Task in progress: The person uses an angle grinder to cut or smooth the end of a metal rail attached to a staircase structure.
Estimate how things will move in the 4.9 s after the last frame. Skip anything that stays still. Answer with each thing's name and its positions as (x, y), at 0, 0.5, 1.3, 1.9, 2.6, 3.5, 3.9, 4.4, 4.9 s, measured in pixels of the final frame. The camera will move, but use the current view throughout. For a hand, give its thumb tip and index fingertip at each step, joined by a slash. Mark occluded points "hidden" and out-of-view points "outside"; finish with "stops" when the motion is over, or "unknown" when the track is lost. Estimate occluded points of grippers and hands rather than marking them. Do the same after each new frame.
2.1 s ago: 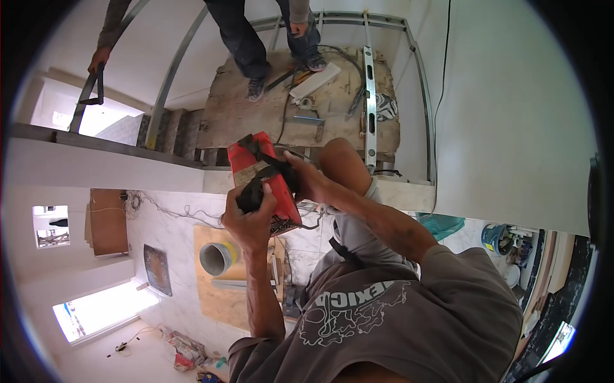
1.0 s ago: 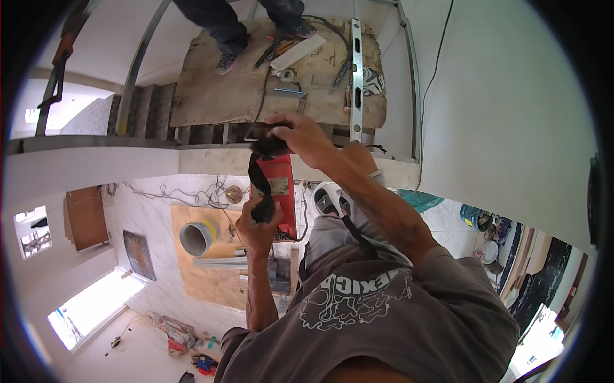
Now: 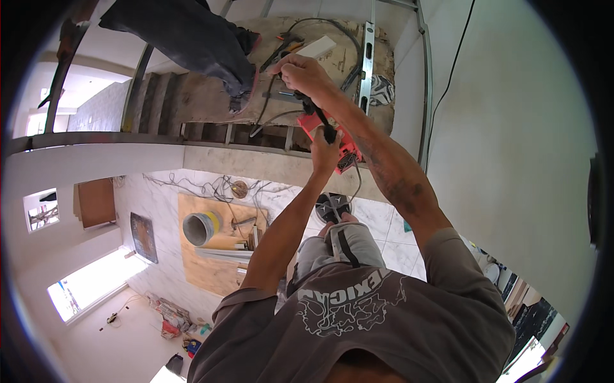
red portable welder with black strap: (333, 140) (326, 115) (322, 108) (321, 114) (329, 117) (327, 113) (334, 108) (324, 116) (326, 113)
left hand: (341, 129)/(328, 125) (334, 163)/(327, 159) (295, 254)/(292, 252) (282, 246)/(280, 246) (277, 257)/(280, 259) (278, 246)/(280, 246) (284, 246)/(285, 246) (279, 250)/(283, 250) (278, 247)/(282, 248)
right hand: (284, 67)/(273, 71) (296, 60)/(294, 67) (282, 71)/(283, 79) (289, 89)/(289, 93) (292, 66)/(299, 69) (339, 78)/(340, 79) (355, 113)/(354, 105) (347, 123)/(347, 119) (344, 119)/(344, 122)

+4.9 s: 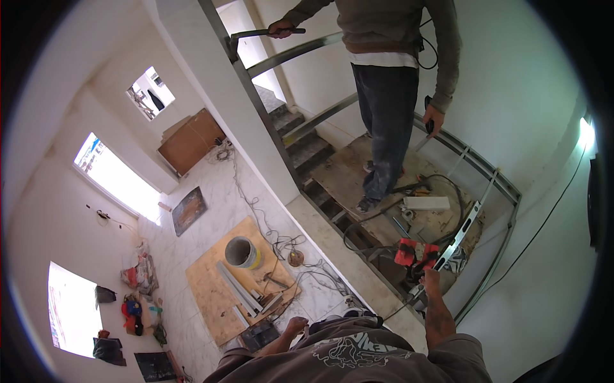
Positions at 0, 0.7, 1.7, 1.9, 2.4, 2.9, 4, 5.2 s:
left hand: (309, 316)/(310, 319) (314, 311)/(315, 313) (315, 308)/(313, 307) (317, 307)/(314, 305) (302, 323)/(300, 322) (327, 301)/(326, 301) (309, 330)/(309, 330) (289, 360)/(290, 359)
right hand: (426, 266)/(424, 269) (420, 296)/(420, 297) (415, 319)/(412, 322) (416, 320)/(413, 322) (407, 337)/(404, 339) (386, 373)/(383, 374) (413, 348)/(410, 350) (380, 314)/(385, 311)

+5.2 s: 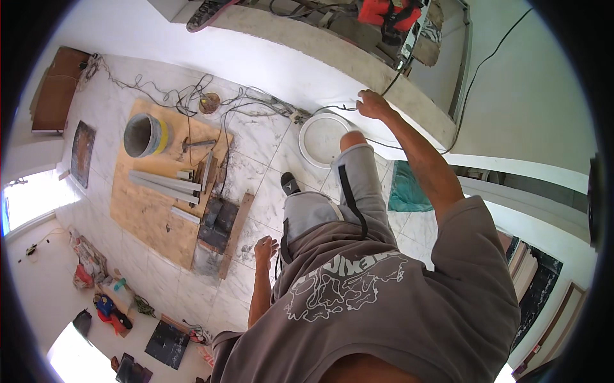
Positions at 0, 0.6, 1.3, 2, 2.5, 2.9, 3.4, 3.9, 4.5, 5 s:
black welder power cord with plug: (389, 88) (377, 89) (360, 58) (472, 44) (436, 66) (436, 71) (421, 89) stops
left hand: (270, 234)/(270, 233) (302, 256)/(301, 256) (285, 187)/(283, 186) (287, 172)/(284, 171) (290, 177)/(287, 177) (291, 185)/(288, 184) (299, 173)/(296, 174) (300, 198)/(299, 199) (302, 207)/(302, 208) (299, 227)/(301, 224)
right hand: (357, 99)/(361, 95) (347, 111)/(344, 111) (351, 64)/(348, 57) (508, 37)/(508, 30) (459, 64)/(464, 64) (445, 93)/(451, 95) (427, 119)/(428, 119) (404, 123)/(402, 120) (381, 121)/(378, 120) (362, 124)/(360, 122)

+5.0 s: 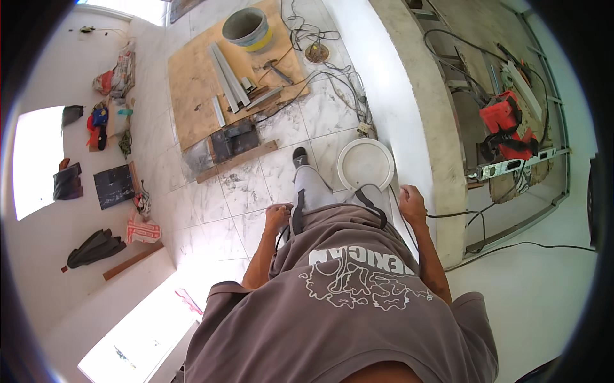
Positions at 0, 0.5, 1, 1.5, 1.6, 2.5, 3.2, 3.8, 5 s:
dark angle grinder with side handle: (233, 138) (233, 138) (233, 138) (233, 138) (234, 142) (210, 133) (190, 50) (200, 22) hidden
orange and white extension socket box: (364, 128) (364, 128) (364, 128) (364, 128) (364, 128) (354, 91) (423, 12) (465, 30) (449, 15)
left hand: (282, 203)/(285, 203) (247, 158)/(249, 160) (234, 137)/(238, 144) (243, 130)/(248, 136) (232, 138)/(238, 141) (212, 131)/(216, 134) (203, 70)/(208, 74) (212, 52)/(216, 51) unknown
right hand: (401, 186)/(401, 182) (358, 176)/(360, 176) (343, 150)/(346, 152) (387, 146)/(393, 142) (372, 155)/(381, 152) (368, 104)/(372, 108) (456, 14)/(449, 21) (498, 24)/(496, 21) (462, 129)/(455, 126)

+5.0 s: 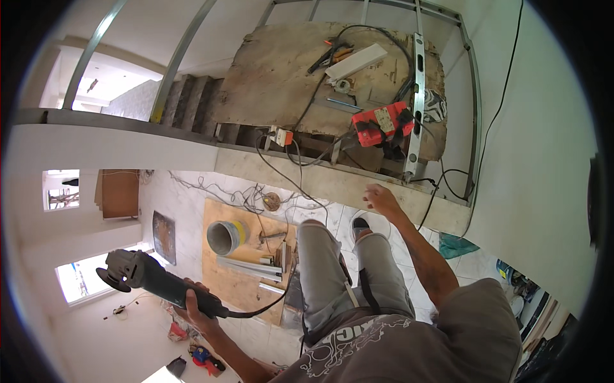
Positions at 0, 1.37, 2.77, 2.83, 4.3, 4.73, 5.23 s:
dark angle grinder with side handle: (158, 281) (153, 136) (179, 73) (177, 60) outside (134, 2) (105, 34)
left hand: (191, 287)/(182, 276) (167, 151)/(163, 145) (142, 45)/(146, 56) (136, 31)/(142, 43) outside/(108, 4) outside outside/(117, 1)
right hand: (367, 189)/(365, 185) (528, 145)/(531, 133) (137, 36)/(153, 54) (131, 28)/(146, 48) unknown

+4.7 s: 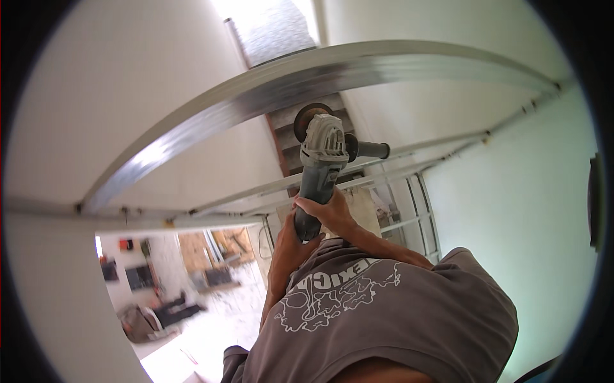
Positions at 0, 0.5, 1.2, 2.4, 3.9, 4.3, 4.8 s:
dark angle grinder with side handle: (319, 172) (257, 211) (229, 222) (201, 245) (211, 239) (216, 232) (220, 228)
left hand: (324, 234)/(300, 210) (304, 253)/(287, 242) (286, 252)/(256, 246) (210, 264)/(205, 250) (218, 253)/(213, 249) (223, 247)/(226, 239) (237, 232)/(227, 237)
right hand: (300, 200)/(305, 190) (265, 253)/(257, 232) (236, 253)/(232, 232) (219, 268)/(213, 250) (239, 259)/(235, 238) (238, 258)/(236, 235) (244, 251)/(237, 233)

